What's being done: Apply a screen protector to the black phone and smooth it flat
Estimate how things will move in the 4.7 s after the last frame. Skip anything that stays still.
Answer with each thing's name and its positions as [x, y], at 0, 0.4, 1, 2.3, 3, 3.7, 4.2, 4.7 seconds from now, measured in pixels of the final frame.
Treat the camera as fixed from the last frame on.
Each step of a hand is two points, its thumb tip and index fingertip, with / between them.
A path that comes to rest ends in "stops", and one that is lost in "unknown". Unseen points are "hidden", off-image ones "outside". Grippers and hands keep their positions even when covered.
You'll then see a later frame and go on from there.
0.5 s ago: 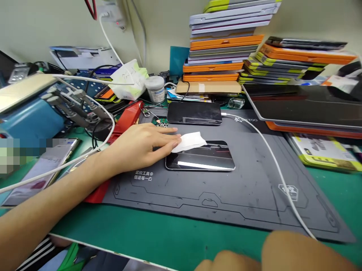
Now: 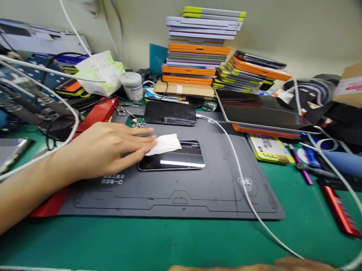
white cleaning wipe: [164, 144] [164, 145] [153, 143] [143, 163] [154, 153] [195, 143] [192, 147] [195, 148]
left hand: [145, 152]/[157, 149] [146, 151]/[156, 147] [139, 115]/[145, 132] [135, 118]/[128, 133] [135, 124]/[131, 134] [143, 139]/[154, 142] unknown

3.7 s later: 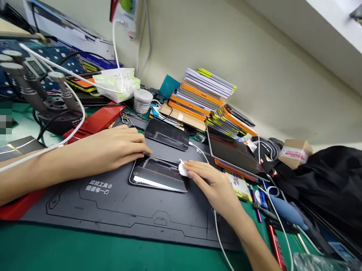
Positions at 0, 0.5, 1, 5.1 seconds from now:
right hand: [189, 173]/[181, 167] [193, 177]/[180, 173] [194, 181]/[180, 174] unknown

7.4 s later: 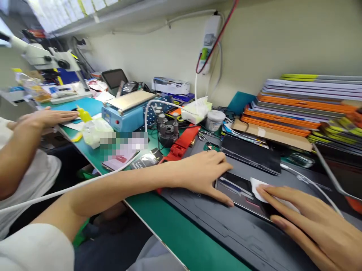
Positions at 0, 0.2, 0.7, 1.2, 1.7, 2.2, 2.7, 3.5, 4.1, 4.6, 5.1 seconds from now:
white cleaning wipe: [259, 189] [273, 220] [258, 202] [248, 201] [245, 200] [228, 194] [226, 196] [218, 173] [216, 186] [222, 191] [269, 198]
left hand: [232, 205]/[230, 168] [229, 207]/[227, 173] [222, 207]/[225, 174] [222, 208]/[226, 175] [220, 204]/[227, 173] [212, 184]/[227, 173] [209, 161]/[224, 171] [220, 154]/[223, 161] [222, 157]/[222, 165] [220, 160]/[221, 167] [220, 164]/[221, 170]
right hand: [279, 222]/[258, 193] [296, 234]/[279, 226] [276, 227]/[255, 206] [264, 223]/[243, 202] [262, 224]/[239, 202] [246, 217]/[225, 197] [242, 220]/[223, 200] [230, 187]/[219, 177] [224, 204]/[212, 187] [235, 211]/[220, 190] [285, 211]/[263, 194]

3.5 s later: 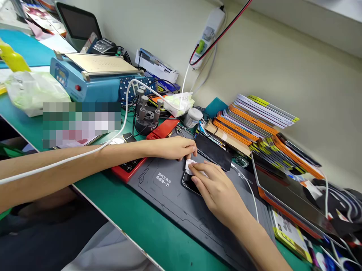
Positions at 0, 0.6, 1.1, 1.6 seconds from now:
white cleaning wipe: [189, 166] [186, 178] [190, 182] [221, 189]
left hand: [194, 150]/[194, 156] [196, 153]/[193, 159] [193, 155]/[192, 161] [192, 158]/[191, 164]
right hand: [197, 179]/[189, 170] [189, 194]/[182, 179] [197, 199]/[189, 182] [229, 198]/[218, 186]

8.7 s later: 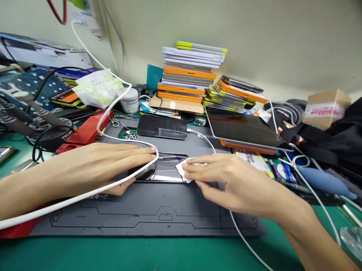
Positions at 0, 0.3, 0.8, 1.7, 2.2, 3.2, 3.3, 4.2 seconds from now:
white cleaning wipe: [183, 170] [175, 160] [176, 174] [160, 166] [144, 152] [134, 157] [143, 164] [124, 157]
left hand: [123, 172]/[153, 159] [130, 172]/[154, 159] [137, 178]/[152, 149] [123, 166]/[148, 151] [119, 145]/[143, 147] [125, 141]/[144, 137] [125, 142]/[144, 138] [122, 142]/[139, 138]
right hand: [196, 177]/[179, 175] [185, 181]/[174, 170] [179, 187]/[169, 175] [161, 193]/[158, 168] [147, 188]/[148, 158] [134, 189]/[133, 163] [142, 193]/[139, 166] [121, 187]/[125, 163]

